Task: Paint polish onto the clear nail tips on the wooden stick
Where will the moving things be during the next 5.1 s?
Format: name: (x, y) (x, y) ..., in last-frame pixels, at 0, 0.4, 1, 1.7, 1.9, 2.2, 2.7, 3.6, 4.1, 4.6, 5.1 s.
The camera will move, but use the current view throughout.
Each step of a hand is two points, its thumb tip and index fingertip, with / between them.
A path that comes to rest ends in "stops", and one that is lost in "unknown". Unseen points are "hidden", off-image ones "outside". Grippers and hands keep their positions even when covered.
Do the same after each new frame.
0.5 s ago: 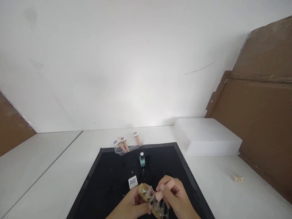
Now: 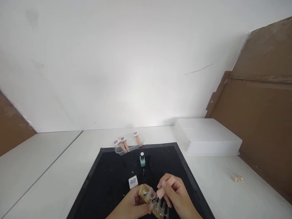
wooden stick with clear nail tips: (153, 203) (153, 204) (153, 204) (153, 204) (154, 203) (153, 203) (152, 204) (150, 204) (149, 207) (150, 209) (150, 210)
pink polish brush cap: (166, 187) (168, 180) (168, 181) (167, 183) (164, 191) (166, 186) (168, 181) (162, 189) (167, 182) (166, 185) (165, 186)
left hand: (155, 209)/(154, 197) (154, 211)/(154, 198) (154, 209)/(154, 196) (154, 209)/(154, 196) (156, 209)/(154, 198) (155, 209)/(154, 197) (154, 209)/(153, 197) (149, 201)/(151, 194) (148, 206)/(153, 197) (148, 211)/(154, 200) (148, 213)/(154, 199)
right hand: (161, 178)/(158, 190) (164, 171)/(161, 183) (163, 172)/(161, 183) (162, 174)/(160, 187) (160, 183)/(157, 195) (161, 177)/(159, 189) (163, 172)/(161, 185) (159, 186)/(152, 197) (162, 174)/(160, 188) (163, 177)/(159, 187) (159, 180)/(157, 191)

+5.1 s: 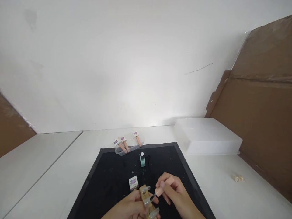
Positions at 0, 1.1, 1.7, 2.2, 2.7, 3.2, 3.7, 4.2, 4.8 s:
pink polish brush cap: (165, 186) (166, 183) (165, 184) (165, 182) (168, 179) (169, 177) (168, 177) (165, 179) (170, 176)
left hand: (149, 213)/(155, 199) (149, 217)/(156, 201) (149, 215)/(155, 200) (149, 213)/(156, 201) (149, 215)/(156, 201) (150, 206)/(154, 195) (152, 199)/(156, 197) stops
right hand: (159, 179)/(158, 191) (162, 174)/(159, 186) (159, 176)/(158, 186) (158, 175)/(159, 184) (163, 171)/(162, 181) (166, 168)/(163, 178) (165, 170)/(162, 178) (162, 174)/(159, 185) (166, 167)/(165, 178)

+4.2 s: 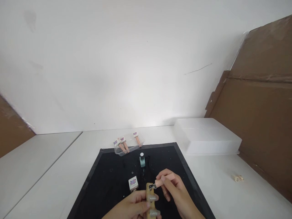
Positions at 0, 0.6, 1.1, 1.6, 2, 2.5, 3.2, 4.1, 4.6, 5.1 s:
pink polish brush cap: (165, 179) (170, 176) (166, 178) (166, 178) (168, 176) (165, 177) (167, 176) (168, 175) (168, 175) (171, 173)
right hand: (162, 174)/(158, 186) (166, 167)/(164, 178) (164, 170)/(159, 177) (163, 169)/(160, 178) (166, 167)/(163, 177) (163, 169)/(158, 178) (165, 166)/(163, 178) (166, 164)/(163, 177) (166, 164)/(163, 177) (168, 164)/(166, 176)

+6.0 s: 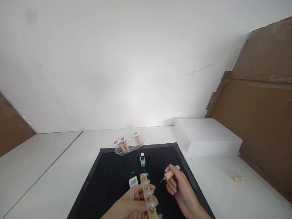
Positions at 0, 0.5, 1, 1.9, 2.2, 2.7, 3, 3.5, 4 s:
wooden stick with clear nail tips: (149, 198) (148, 195) (147, 195) (148, 194) (148, 194) (146, 193) (146, 193) (145, 193) (138, 186)
pink polish brush cap: (172, 172) (172, 174) (172, 173) (165, 184) (166, 183) (169, 178) (167, 184) (172, 170) (172, 176)
left hand: (154, 205)/(154, 189) (153, 202)/(150, 189) (152, 205)/(150, 188) (154, 204)/(152, 189) (154, 203)/(152, 189) (153, 201)/(150, 188) (151, 200)/(150, 187) (149, 194)/(149, 186) (139, 185)/(142, 176)
right hand: (170, 162)/(166, 174) (170, 165)/(167, 177) (170, 163)/(166, 175) (162, 176)/(158, 187) (161, 173)/(160, 186) (166, 169)/(164, 181) (164, 176)/(160, 186) (171, 164)/(165, 168) (162, 176)/(160, 174)

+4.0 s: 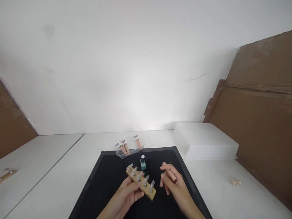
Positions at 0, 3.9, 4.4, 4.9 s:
wooden stick with clear nail tips: (6, 176) hidden (50, 180) (136, 200)
pink polish brush cap: (169, 172) hidden hidden (187, 204)
right hand: (161, 172)/(160, 171) (93, 140)/(86, 149) (122, 179)/(114, 180) (174, 198)/(170, 191)

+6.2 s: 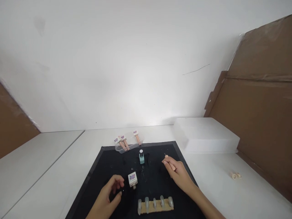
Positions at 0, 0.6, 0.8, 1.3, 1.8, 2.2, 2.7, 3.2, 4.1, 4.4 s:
pink polish brush cap: (170, 162) (169, 163) (169, 163) (169, 166) (174, 168) (170, 179) (167, 180) (169, 178) (173, 174) (174, 172)
white square polish bottle: (133, 179) (133, 179) (133, 179) (136, 177) (144, 170) (144, 176) (146, 178) (145, 178) (138, 179) (138, 179)
left hand: (121, 193)/(124, 184) (127, 186)/(134, 173) (126, 188)/(135, 171) (132, 185)/(139, 172) (147, 177)/(148, 165) (149, 183)/(148, 172) (149, 185)/(149, 173) (147, 186)/(148, 174) (127, 193)/(133, 186) outside/(142, 204)
right hand: (164, 162)/(162, 167) (163, 161)/(162, 166) (163, 162)/(162, 166) (163, 164)/(161, 168) (179, 161)/(165, 164) (165, 172)/(163, 179) (163, 175)/(161, 181) (164, 169)/(163, 180) (169, 164)/(167, 174) (170, 163)/(168, 173)

